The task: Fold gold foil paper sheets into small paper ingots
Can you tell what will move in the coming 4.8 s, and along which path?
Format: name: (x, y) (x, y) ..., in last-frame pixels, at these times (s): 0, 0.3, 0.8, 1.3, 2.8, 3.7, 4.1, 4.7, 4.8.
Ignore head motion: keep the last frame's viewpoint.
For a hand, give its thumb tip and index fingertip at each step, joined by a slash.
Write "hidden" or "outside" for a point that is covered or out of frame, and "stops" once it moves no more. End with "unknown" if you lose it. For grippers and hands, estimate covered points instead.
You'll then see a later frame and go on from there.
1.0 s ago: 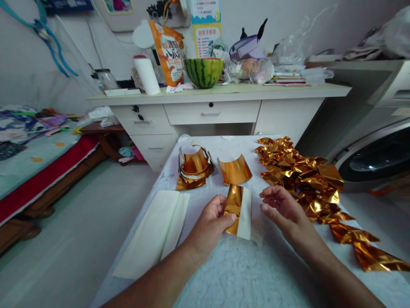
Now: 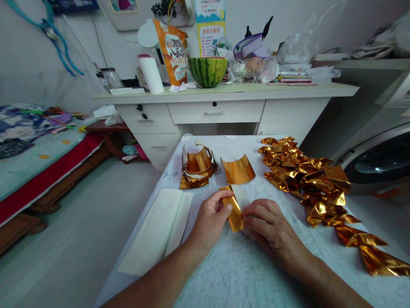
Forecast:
gold foil sheet with white backing: (235, 209) (236, 215) (237, 219) (236, 219) (237, 217) stops
left hand: (232, 207)/(234, 195) (227, 214)/(234, 201) (231, 219)/(240, 227) (228, 227)/(238, 229) (235, 224)/(235, 229) (232, 223)/(233, 227) (232, 223)/(232, 227) (232, 222)/(233, 224) (231, 222)/(233, 222)

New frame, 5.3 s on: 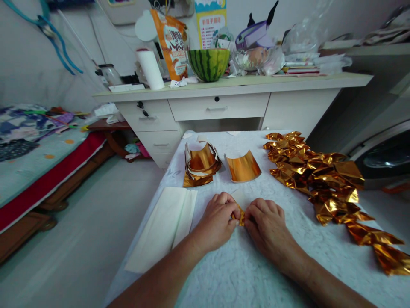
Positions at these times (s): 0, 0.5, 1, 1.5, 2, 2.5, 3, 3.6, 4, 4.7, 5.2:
gold foil sheet with white backing: (241, 213) (241, 213) (242, 214) (240, 211) (238, 209) (241, 197) (250, 200) (257, 208) (254, 211) (251, 218) (247, 215)
left hand: (233, 220)/(238, 222) (232, 221)/(239, 221) (232, 220)/(240, 220) (232, 219)/(240, 203) (228, 205)/(231, 187) (227, 198)/(223, 184) (233, 210)/(227, 184) (244, 218)/(254, 218) (253, 231)/(253, 233) (242, 231)/(247, 231) (239, 231)/(245, 229)
right hand: (248, 219)/(246, 223) (248, 220)/(247, 211) (260, 222)/(254, 207) (250, 220)/(254, 207) (253, 221)/(251, 207) (261, 209)/(262, 187) (264, 202)/(265, 206) (268, 199)/(270, 189) (263, 205)/(264, 199) (264, 226)/(257, 228) (252, 231)/(248, 233)

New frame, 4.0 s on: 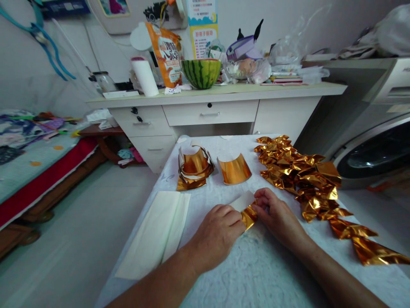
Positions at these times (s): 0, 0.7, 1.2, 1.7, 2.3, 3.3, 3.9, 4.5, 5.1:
gold foil sheet with white backing: (245, 211) (242, 219) stops
left hand: (244, 231)/(244, 233) (233, 232)/(239, 231) (231, 232)/(237, 229) (234, 229)/(237, 233) (230, 226)/(231, 229) (227, 223)/(229, 227) (225, 222)/(228, 225) stops
right hand: (253, 205)/(254, 200) (255, 226)/(248, 228) (243, 232)/(239, 234) (245, 231)/(242, 231) (242, 225)/(243, 232) (243, 224)/(244, 230) (242, 222)/(242, 224) (241, 221)/(241, 222) (247, 223)/(233, 208)

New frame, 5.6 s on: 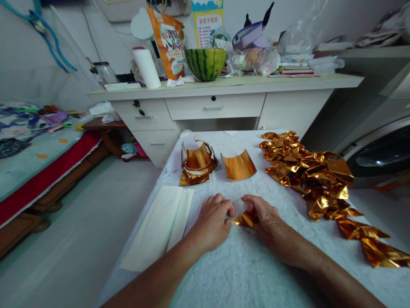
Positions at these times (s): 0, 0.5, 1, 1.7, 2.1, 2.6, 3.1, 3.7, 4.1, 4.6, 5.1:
gold foil sheet with white backing: (245, 214) (247, 210) (245, 212) (249, 213) (246, 205) (239, 210) (240, 208) (240, 204) (240, 205) (238, 209) (238, 210)
left hand: (228, 221)/(233, 219) (235, 222)/(233, 219) (236, 222)/(233, 201) (236, 221)/(235, 212) (233, 203)/(225, 192) (227, 201)/(235, 194) (228, 202)/(224, 182) (231, 208)/(229, 193) (228, 207)/(233, 194) (227, 213)/(237, 200) (227, 219)/(231, 222)
right hand: (259, 225)/(242, 203) (259, 204)/(255, 196) (258, 209)/(254, 195) (259, 209)/(259, 210) (255, 212)/(259, 207) (250, 224)/(248, 214) (249, 224)/(251, 224) (251, 223)/(246, 208) unknown

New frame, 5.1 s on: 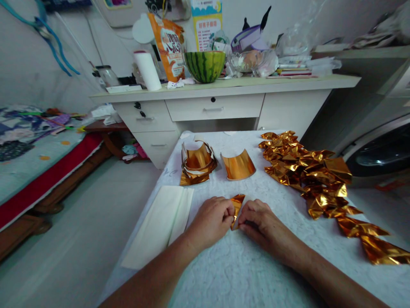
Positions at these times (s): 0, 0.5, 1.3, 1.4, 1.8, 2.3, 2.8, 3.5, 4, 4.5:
left hand: (227, 218)/(231, 220) (229, 225)/(233, 225) (230, 226)/(233, 225) (230, 227)/(233, 225) (232, 226)/(232, 225) (233, 226)/(232, 224) (234, 226)/(233, 225) (233, 226)/(234, 226) (227, 220)/(234, 222) (225, 207)/(233, 208)
right hand: (241, 225)/(239, 230) (240, 221)/(239, 226) (241, 221)/(240, 225) (241, 221)/(240, 226) (240, 221)/(240, 225) (241, 221)/(240, 223) (242, 221)/(241, 216) (256, 214)/(249, 204) (254, 203)/(248, 207) (252, 207)/(247, 213)

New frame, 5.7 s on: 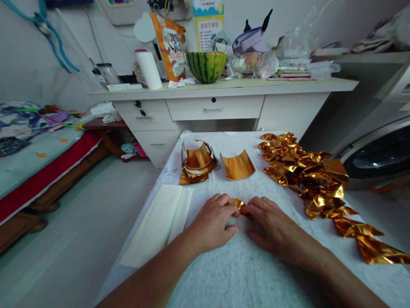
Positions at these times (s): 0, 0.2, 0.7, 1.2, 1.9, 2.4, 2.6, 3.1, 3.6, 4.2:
left hand: (237, 229)/(238, 220) (236, 229)/(239, 222) (239, 231)/(244, 224) (242, 234)/(243, 223) (241, 230)/(241, 227) (245, 229)/(243, 231) (241, 227)/(241, 233) (242, 225)/(243, 231) (242, 224)/(242, 229) (239, 224)/(240, 229)
right hand: (255, 231)/(242, 220) (255, 229)/(244, 222) (254, 220)/(244, 221) (256, 227)/(245, 221) (255, 234)/(246, 222) (256, 229)/(250, 219) (254, 227)/(249, 223) (254, 225)/(246, 224) (249, 220)/(246, 222) (256, 223)/(246, 221)

